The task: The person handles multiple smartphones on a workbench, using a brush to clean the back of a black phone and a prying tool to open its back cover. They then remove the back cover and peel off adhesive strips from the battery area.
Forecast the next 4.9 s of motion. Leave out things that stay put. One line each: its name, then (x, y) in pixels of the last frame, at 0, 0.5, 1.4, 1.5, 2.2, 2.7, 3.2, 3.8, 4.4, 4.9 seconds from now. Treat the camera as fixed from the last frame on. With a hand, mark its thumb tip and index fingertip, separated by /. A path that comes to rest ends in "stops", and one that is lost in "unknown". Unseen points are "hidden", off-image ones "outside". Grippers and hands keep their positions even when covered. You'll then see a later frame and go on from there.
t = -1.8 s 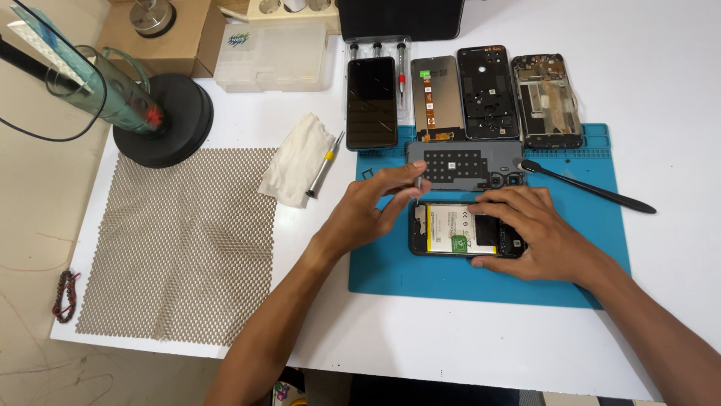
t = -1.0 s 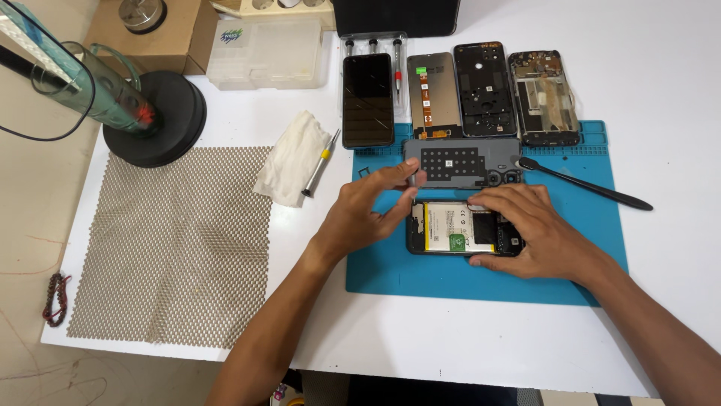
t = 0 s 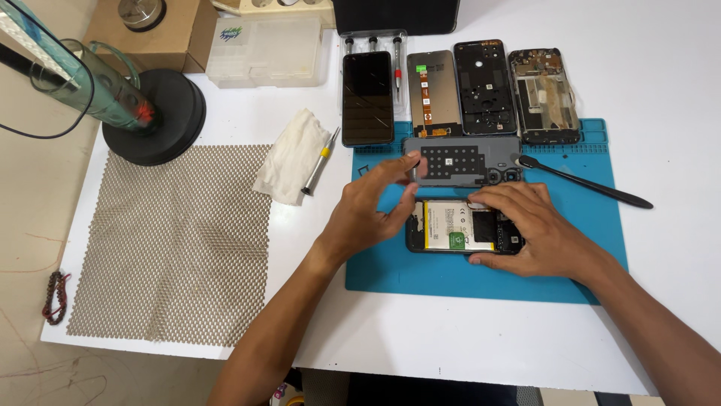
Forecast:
gray precision screwdriver: (413, 176) (410, 177) (398, 165) (403, 168) (426, 187) (425, 181) (420, 176) stops
black brush with white bristles: (585, 183) (585, 183) (585, 183) (585, 183) (585, 183) (585, 183) (582, 181) (554, 192) (553, 183) (546, 177)
left hand: (417, 193)/(417, 156) (421, 191)/(417, 154) (411, 185)/(385, 135) (415, 190)/(391, 139) (423, 204)/(426, 169) (423, 198)/(429, 162) (421, 197)/(421, 154) (423, 197)/(411, 148) (425, 188)/(420, 154) (420, 194)/(412, 159)
right hand: (474, 270)/(471, 199) (475, 269)/(471, 200) (474, 268)/(471, 199) (474, 268)/(470, 199) (474, 268)/(471, 198) (480, 273)/(476, 193) (536, 177)/(542, 154) (527, 192)/(524, 176) (526, 180)/(532, 168) (525, 181)/(523, 168)

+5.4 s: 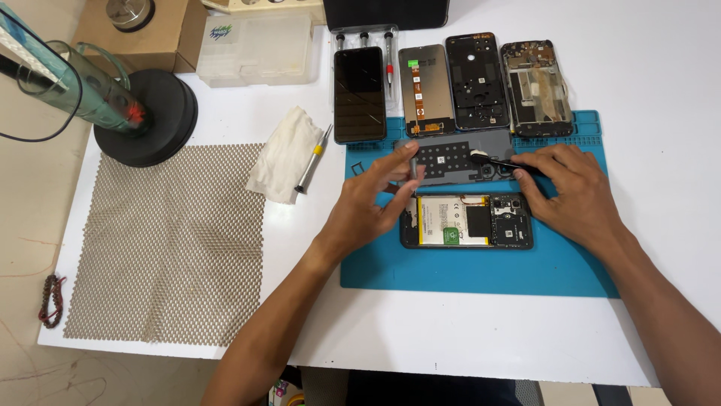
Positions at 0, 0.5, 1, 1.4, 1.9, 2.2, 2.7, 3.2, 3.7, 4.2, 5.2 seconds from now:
gray precision screwdriver: (412, 168) (402, 165) (394, 170) (405, 186) (407, 192) (401, 191) (406, 191) (403, 190) (405, 189) (400, 189) (390, 176)
left hand: (417, 191)/(412, 144) (414, 186)/(397, 137) (406, 196)/(387, 138) (410, 211)/(410, 165) (414, 214)/(407, 177) (415, 206)/(406, 171) (408, 206)/(408, 173) (417, 208)/(406, 167) (408, 204)/(406, 170) (418, 210)/(402, 163) (403, 198)/(380, 145)
right hand: (519, 175)/(516, 161) (519, 175)/(516, 161) (517, 175)/(516, 162) (518, 176)/(517, 162) (520, 174)/(518, 161) (518, 174)/(517, 160) (519, 175)/(516, 162) (518, 174)/(516, 162) (518, 175)/(515, 162) (518, 174)/(515, 161) (503, 185)/(511, 159)

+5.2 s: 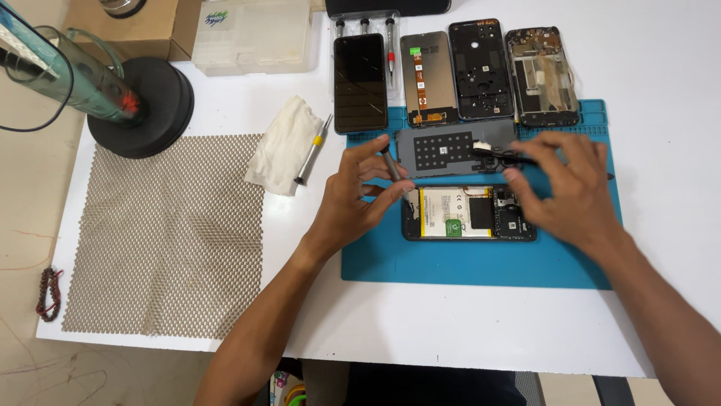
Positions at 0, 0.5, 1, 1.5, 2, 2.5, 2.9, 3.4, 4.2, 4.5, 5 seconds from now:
gray precision screwdriver: (393, 169) (383, 159) (339, 139) (371, 154) (389, 162) (376, 155) (329, 135) (380, 161) (402, 182) (402, 184) (416, 211)
left hand: (406, 191)/(384, 137) (396, 171)/(362, 124) (353, 144)/(311, 105) (385, 167)/(350, 119) (402, 174)/(371, 128) (391, 168)/(354, 125) (345, 140)/(297, 105) (394, 175)/(359, 125) (412, 206)/(400, 151) (412, 206)/(403, 161) (408, 224)/(424, 198)
right hand: (509, 178)/(517, 151) (412, 218)/(423, 194) (385, 181)/(382, 173) (428, 186)/(419, 167) (438, 208)/(436, 180) (414, 209)/(418, 182) (387, 180)/(378, 171) (433, 178)/(426, 161) (445, 197)/(443, 178) stops

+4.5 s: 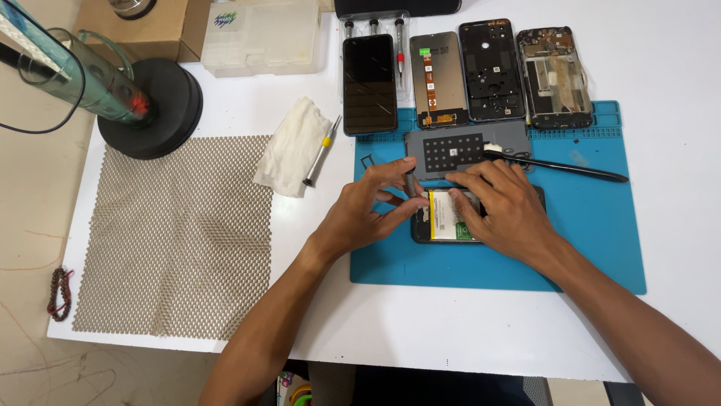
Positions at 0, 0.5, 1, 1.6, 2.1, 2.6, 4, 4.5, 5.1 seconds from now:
gray precision screwdriver: (411, 186) (425, 213) (419, 201) (421, 198) (418, 199) (418, 198) (414, 193) (414, 182) (429, 203)
left hand: (421, 208)/(413, 162) (417, 226)/(434, 200) (426, 217)/(415, 195) (424, 211)/(428, 180) (424, 218)/(427, 182) (419, 219)/(421, 182) (415, 215)/(415, 174) (424, 207)/(410, 152) (438, 217)/(437, 179)
right hand: (453, 200)/(451, 180) (455, 200)/(452, 180) (454, 200)/(453, 182) (425, 241)/(436, 196) (421, 228)/(443, 197) (420, 221)/(440, 188) (444, 226)/(439, 188) (444, 224)/(440, 183) (429, 233)/(440, 188)

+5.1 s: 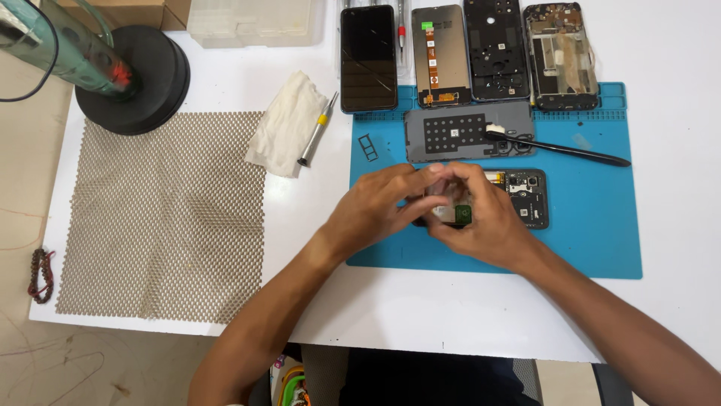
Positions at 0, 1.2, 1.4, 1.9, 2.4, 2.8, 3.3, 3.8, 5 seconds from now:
gray precision screwdriver: (431, 189) (430, 187) (428, 184) (424, 184) (424, 173) (414, 165) (420, 181) (433, 206) (417, 208)
left hand: (441, 204)/(442, 164) (442, 205)/(443, 164) (431, 201)/(433, 165) (437, 198)/(433, 159) (435, 205)/(425, 146) (425, 191)/(410, 124) (424, 213)/(424, 147) (423, 227)/(440, 189) (424, 227)/(423, 190)
right hand: (430, 220)/(442, 173) (432, 204)/(462, 182) (438, 212)/(460, 183) (427, 214)/(451, 184) (437, 222)/(433, 199) (427, 216)/(427, 204) (444, 197)/(449, 187) (443, 196)/(448, 181) (399, 165)/(404, 151)

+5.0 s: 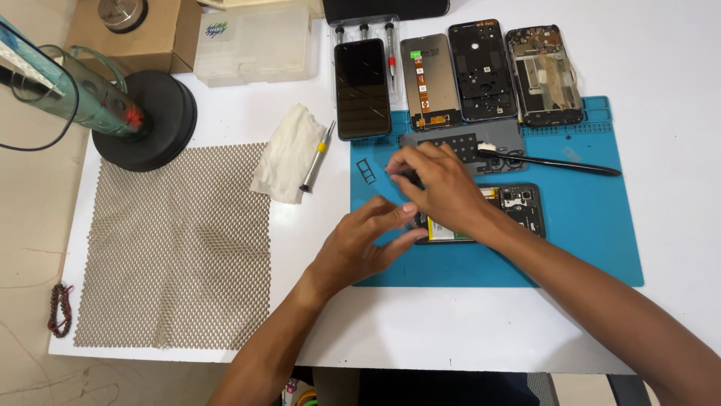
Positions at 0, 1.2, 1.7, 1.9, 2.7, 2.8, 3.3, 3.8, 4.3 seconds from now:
gray precision screwdriver: (410, 223) (411, 219) (413, 211) (407, 204) (421, 221) stops
left hand: (419, 241)/(414, 206) (412, 236)/(408, 205) (419, 232)/(415, 186) (418, 227)/(398, 173) (437, 245)/(423, 199) (426, 238)/(421, 205) (423, 235)/(425, 208) (432, 237)/(424, 202) (422, 239)/(418, 206)
right hand: (394, 183)/(397, 170) (417, 239)/(425, 197) (451, 226)/(436, 194) (448, 229)/(434, 199) (422, 248)/(425, 201) (424, 240)/(435, 202) (435, 247)/(441, 211) (426, 243)/(433, 202) (434, 241)/(427, 201)

